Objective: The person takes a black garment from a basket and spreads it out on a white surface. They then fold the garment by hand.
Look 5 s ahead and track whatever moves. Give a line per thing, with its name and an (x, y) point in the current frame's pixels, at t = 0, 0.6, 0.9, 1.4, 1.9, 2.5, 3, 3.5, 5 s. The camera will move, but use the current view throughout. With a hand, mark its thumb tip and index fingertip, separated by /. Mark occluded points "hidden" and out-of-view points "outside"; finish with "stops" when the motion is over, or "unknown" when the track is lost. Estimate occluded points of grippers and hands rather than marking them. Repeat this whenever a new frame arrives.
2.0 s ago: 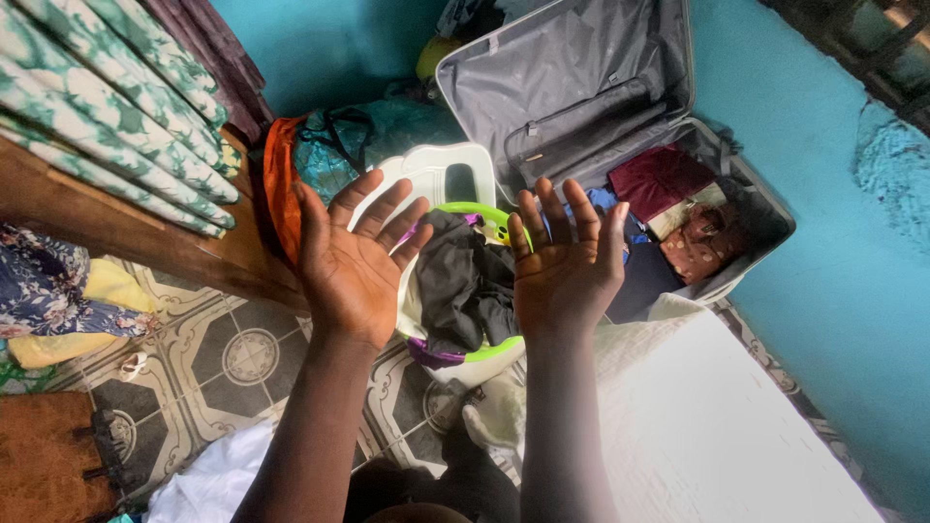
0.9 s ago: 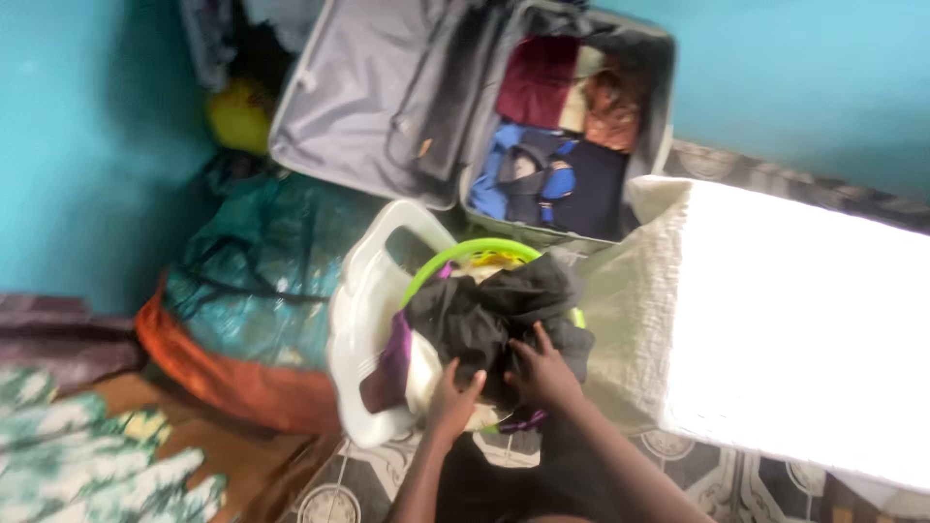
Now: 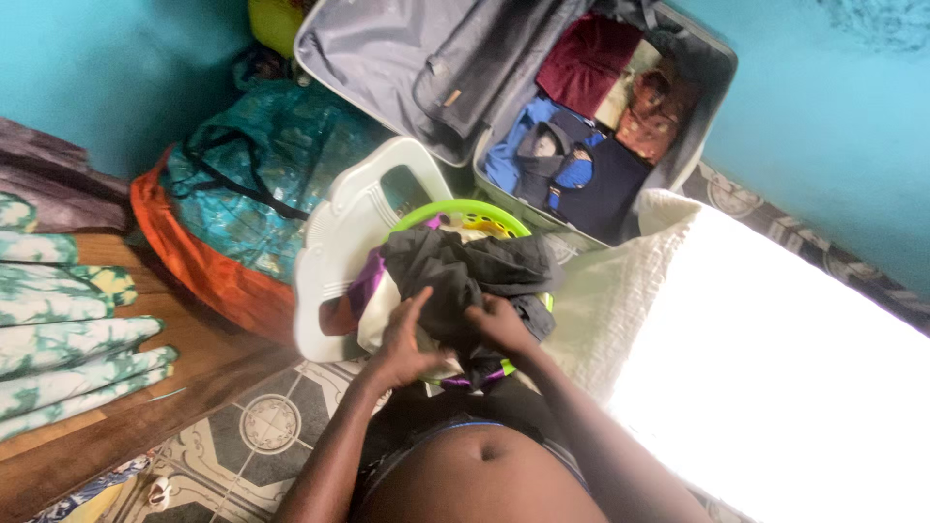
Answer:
black button-up shirt: (468, 286) (463, 269) (449, 268) (425, 287) (431, 233) (456, 247) (462, 256) (325, 125) (589, 181)
left hand: (453, 349)/(423, 287) (442, 267)/(456, 251) (509, 321)/(503, 286) (345, 256)/(338, 229) (287, 172)/(304, 191) (443, 279)/(445, 237) (434, 275)/(452, 252) outside (478, 273)/(466, 235)
right hand: (468, 315)/(469, 314) (501, 280)/(504, 205) (488, 324)/(499, 244) (569, 274)/(559, 249) (600, 209)/(595, 212) (502, 258)/(489, 245) (472, 326)/(487, 246) (588, 244)/(637, 191) (576, 296)/(596, 266)

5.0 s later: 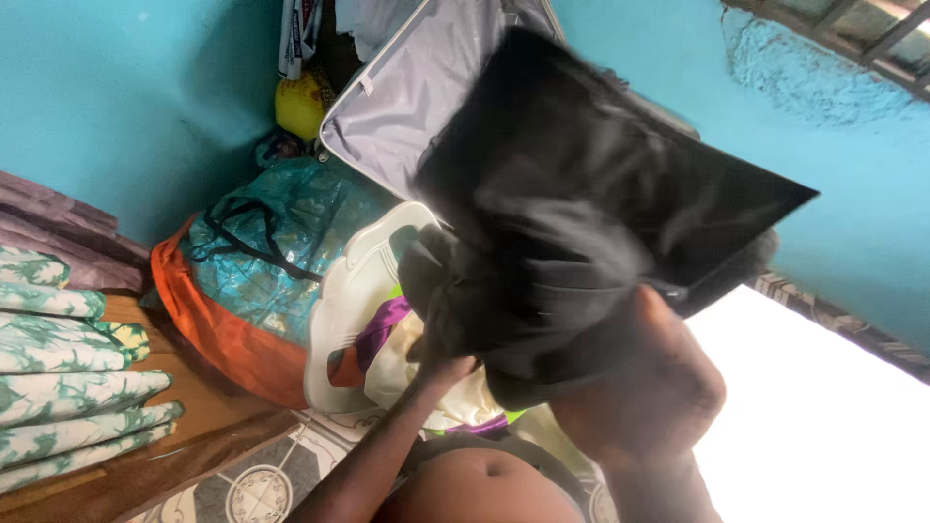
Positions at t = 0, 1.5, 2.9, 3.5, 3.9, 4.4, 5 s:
black button-up shirt: (574, 225) (473, 337) (469, 329) (507, 350) (508, 360) (517, 399) outside
left hand: (479, 311)/(466, 277) (384, 324)/(382, 278) (397, 304)/(414, 290) (425, 337)/(423, 313) (423, 358)/(422, 330) (451, 400)/(453, 348) outside/(515, 486)
right hand: (574, 317)/(590, 292) (576, 306)/(546, 289) (538, 329)/(500, 313) (589, 343)/(540, 325) (597, 352)/(550, 330) (609, 405)/(544, 375) outside

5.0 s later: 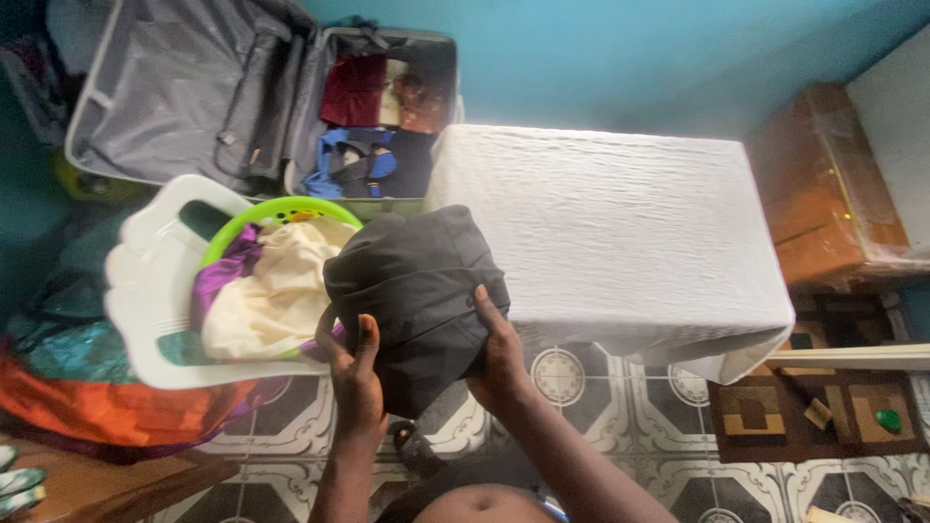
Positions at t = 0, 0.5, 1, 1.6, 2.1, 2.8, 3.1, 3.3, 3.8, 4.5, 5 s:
black button-up shirt: (418, 302) (614, 302) (656, 272) (584, 212) (573, 216) (573, 202) (583, 192) (588, 188) (593, 185) stops
left hand: (368, 320)/(343, 299) (585, 318)/(547, 294) (603, 270)/(589, 252) (537, 244)/(502, 218) (548, 259)/(525, 219) (620, 241)/(625, 263) (630, 208)/(630, 224) (605, 204)/(619, 216) (579, 196)/(600, 207) (622, 212)/(615, 219) (624, 215)/(627, 225)
right hand: (482, 288)/(447, 291) (669, 307)/(642, 302) (703, 310)/(693, 301) (674, 270)/(715, 250) (652, 271)/(662, 238) (672, 241)/(685, 246) (658, 248)/(662, 238) (649, 252)/(659, 237) (656, 250)/(638, 253) (664, 222)/(658, 211) (658, 223)/(648, 227)

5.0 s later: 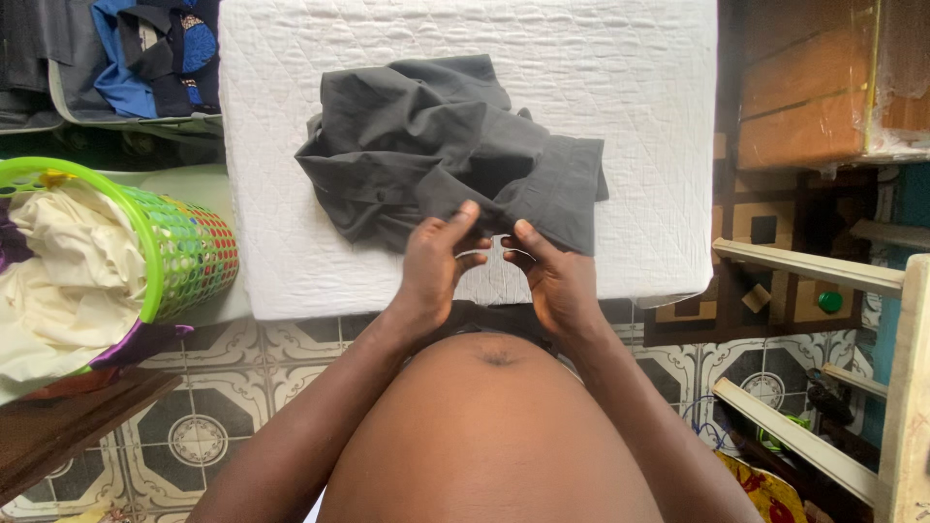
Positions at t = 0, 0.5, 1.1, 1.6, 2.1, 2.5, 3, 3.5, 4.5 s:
left hand: (476, 215)/(484, 226) (441, 195)/(453, 197) (427, 201)/(442, 201) (427, 202)/(437, 202) (404, 195)/(416, 186) (418, 192)/(417, 188) (446, 209)/(420, 194) (480, 235)/(460, 214) (363, 189)/(376, 175)
right hand: (525, 229)/(516, 226) (551, 222)/(535, 220) (539, 216)/(513, 220) (519, 224)/(508, 227) (526, 218)/(511, 222) (523, 220)/(508, 229) (519, 222)/(504, 229) (497, 224)/(491, 226) (538, 226)/(540, 216)

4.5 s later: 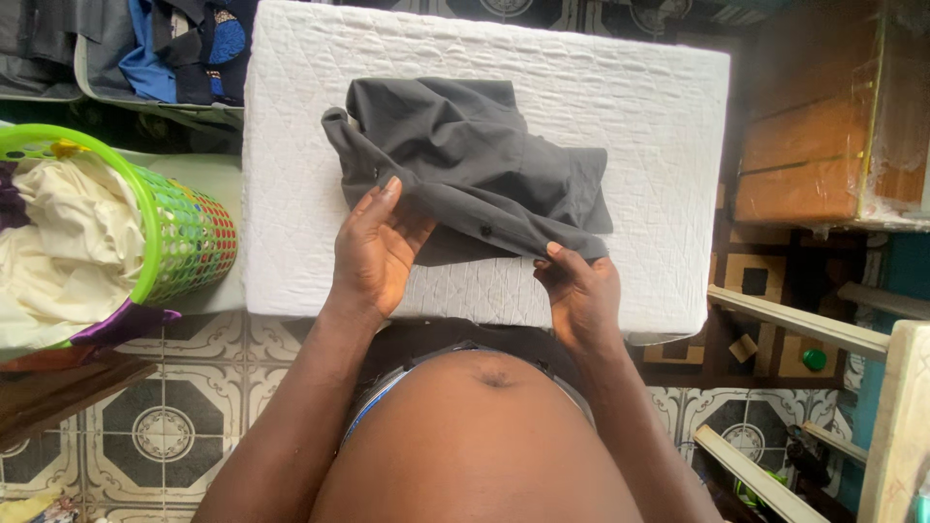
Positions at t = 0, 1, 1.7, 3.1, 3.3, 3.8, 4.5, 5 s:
black button-up shirt: (462, 170) (463, 169) (460, 175) (470, 167) (471, 162) (475, 168) stops
left hand: (391, 190)/(404, 178) (350, 181)/(365, 168) (306, 179)/(319, 165) (370, 194)/(383, 202) (409, 198)/(403, 207) (421, 205)/(422, 208) (437, 215)/(437, 212) (415, 206)/(418, 215)
right hand: (556, 246)/(558, 237) (613, 240)/(625, 238) (646, 241)/(656, 237) (572, 227)/(574, 230) (545, 220)/(535, 224) (499, 222)/(486, 233) (499, 221)/(495, 227) (521, 229)/(526, 235)

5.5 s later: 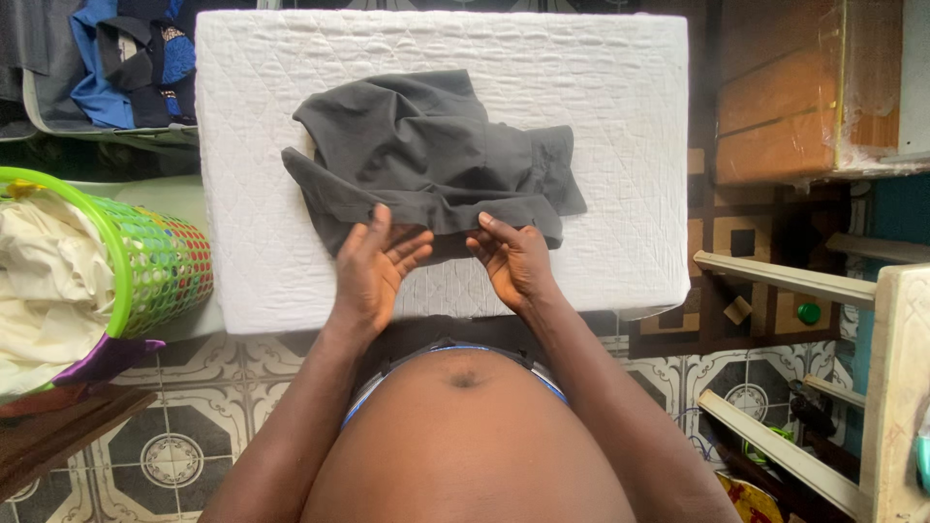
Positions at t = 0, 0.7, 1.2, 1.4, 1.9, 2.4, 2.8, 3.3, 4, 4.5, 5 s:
black button-up shirt: (429, 166) (429, 165) (427, 161) (431, 163) (433, 166) (434, 163) (436, 170) (432, 172) (417, 189) (402, 193) (401, 180)
left hand: (375, 209)/(395, 217) (434, 226)/(425, 227) (389, 213)/(378, 210) (388, 211)/(375, 208) (349, 210)/(328, 195) (335, 215)/(315, 199) (328, 218)/(298, 208) (492, 269)/(481, 201) (352, 236)/(371, 238) (328, 244)/(266, 174) (420, 237)/(416, 205)
right hand: (487, 215)/(485, 223) (464, 233)/(450, 235) (503, 207)/(493, 212) (501, 212)/(503, 212) (565, 196)/(538, 192) (554, 208)/(541, 208) (564, 223)/(556, 228) (494, 231)/(484, 236) (515, 221)/(591, 179) (511, 244)/(495, 204) (459, 213)/(466, 203)

